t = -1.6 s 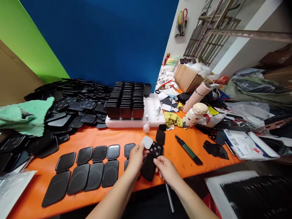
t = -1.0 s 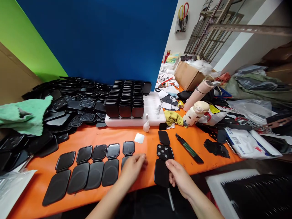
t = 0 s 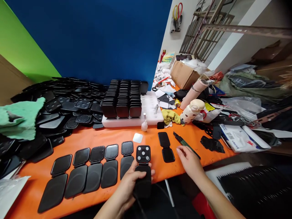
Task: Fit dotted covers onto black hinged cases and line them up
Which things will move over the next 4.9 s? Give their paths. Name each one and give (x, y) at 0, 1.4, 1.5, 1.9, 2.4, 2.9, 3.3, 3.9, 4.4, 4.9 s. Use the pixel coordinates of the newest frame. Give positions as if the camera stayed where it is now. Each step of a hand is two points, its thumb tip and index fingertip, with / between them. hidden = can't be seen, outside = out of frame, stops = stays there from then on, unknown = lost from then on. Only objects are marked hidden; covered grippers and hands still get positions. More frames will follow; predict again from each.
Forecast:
black hinged case with dotted panel: (143, 170) (149, 167) (148, 168) (150, 170) (146, 171) (149, 166) (152, 166) (149, 162) (150, 162) (148, 167)
small silver rod tool: hidden (152, 163) (152, 163) (157, 164) (161, 163) (152, 168) (157, 167) (156, 165) (157, 164) (159, 162)
left hand: (147, 173)/(146, 160) (148, 187)/(151, 162) (150, 188)/(152, 164) (152, 190)/(155, 168) (150, 185)/(152, 166) (152, 183)/(155, 160) (154, 184)/(151, 158) (151, 176)/(148, 163) (152, 173)/(148, 162) (152, 170)/(146, 158)
right hand: (177, 150)/(176, 151) (155, 165)/(154, 170) (155, 164)/(153, 170) (157, 164)/(154, 170) (161, 161)/(158, 167) (153, 169)/(153, 173) (156, 166)/(154, 171) (155, 165)/(153, 168) (155, 164)/(152, 166) (158, 162)/(154, 163)

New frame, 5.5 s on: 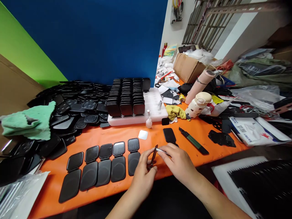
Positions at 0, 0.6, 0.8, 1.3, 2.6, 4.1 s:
black hinged case with dotted panel: (152, 159) (150, 163) (150, 166) (152, 162) (153, 161) (149, 163)
left hand: (155, 169)/(154, 150) (153, 164)/(154, 152) (151, 158)/(149, 148) (154, 169)/(155, 153) (154, 169)/(158, 155) (153, 163)/(154, 155)
right hand: (160, 151)/(157, 152) (159, 152)/(157, 154) (162, 151)/(160, 152) (162, 154)/(160, 157) (163, 154)/(161, 156) (161, 157)/(156, 154)

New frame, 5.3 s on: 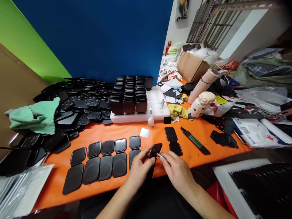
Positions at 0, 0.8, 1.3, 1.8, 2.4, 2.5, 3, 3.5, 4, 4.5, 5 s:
black hinged case with dotted panel: (153, 158) (152, 156) (151, 162) (151, 158) (153, 154) (153, 154) (154, 154) (154, 149) stops
small silver rod tool: (161, 156) (159, 154) (164, 149) (168, 166) (168, 165) (168, 164) (167, 163) (174, 153) (167, 161) (166, 161) (164, 163)
left hand: (154, 158)/(154, 146) (154, 155)/(156, 157) (151, 152)/(154, 153) (151, 159)/(152, 148) (152, 158)/(153, 152) (151, 157)/(152, 151) (157, 162)/(159, 155) (157, 156)/(157, 150) stops
right hand: (163, 158)/(159, 158) (162, 156)/(159, 156) (166, 149)/(162, 149) (161, 164)/(165, 172) (162, 165)/(166, 172) (161, 165)/(165, 172) (163, 163)/(162, 168) (169, 155)/(167, 154) (165, 162)/(163, 159) (164, 163)/(162, 160) (164, 166)/(161, 163)

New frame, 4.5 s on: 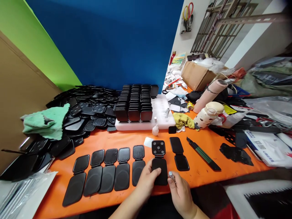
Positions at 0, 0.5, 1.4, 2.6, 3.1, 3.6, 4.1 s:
small silver rod tool: (172, 176) (170, 178) (170, 178) (198, 198) (198, 197) (197, 206) hidden
left hand: (161, 170)/(162, 164) (161, 170)/(162, 164) (162, 171)/(163, 164) (161, 173)/(163, 163) (162, 173)/(163, 162) (161, 173)/(163, 161) (163, 177)/(165, 163)
right hand: (170, 179)/(168, 175) (170, 182)/(167, 178) (170, 182)/(166, 177) (197, 199)/(195, 196) (195, 198)/(192, 191) (193, 205)/(187, 195) (195, 198)/(183, 192)

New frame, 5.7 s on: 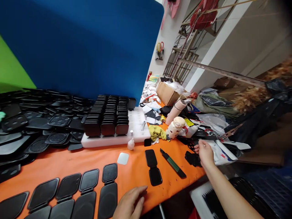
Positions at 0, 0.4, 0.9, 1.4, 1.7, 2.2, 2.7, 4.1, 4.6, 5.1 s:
plain black hinged case: (153, 167) (153, 167) (153, 167) (153, 167) (153, 167) (153, 167) (153, 167) (138, 202) (132, 199) (127, 190)
left hand: (143, 197)/(148, 187) (133, 216)/(138, 201) unknown
right hand: (197, 140)/(196, 143) (152, 179)/(150, 174) (136, 185)/(131, 186) (129, 166)/(128, 163) (124, 165)/(128, 157) (127, 166)/(129, 157) (153, 177)/(158, 167) (139, 186)/(137, 182) (134, 175)/(138, 187) (131, 166)/(132, 165)

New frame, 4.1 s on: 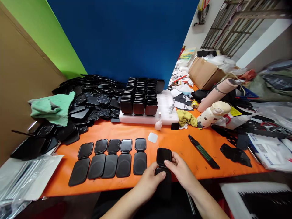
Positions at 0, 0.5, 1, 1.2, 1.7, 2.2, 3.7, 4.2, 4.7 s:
plain black hinged case: (164, 170) (158, 166) (154, 159) (154, 159) (154, 159) (154, 159) (154, 158) (156, 154) (174, 143)
small white square sheet: (153, 137) (153, 137) (153, 137) (152, 137) (151, 138) (151, 138) (169, 136) stops
left hand: (168, 173)/(169, 164) (151, 177)/(153, 180) (161, 187)/(162, 175) (160, 185)/(161, 174) (160, 191)/(163, 174) (155, 189)/(163, 173) (160, 188)/(164, 173) (152, 164)/(155, 156) (139, 154)/(144, 141)
right hand: (166, 159)/(164, 156) (161, 150)/(164, 160) (157, 142)/(158, 141) (152, 142)/(155, 135) (152, 143)/(154, 134) (152, 142)/(154, 135) (152, 145)/(156, 146) (166, 139)/(163, 136) (175, 134)/(171, 136)

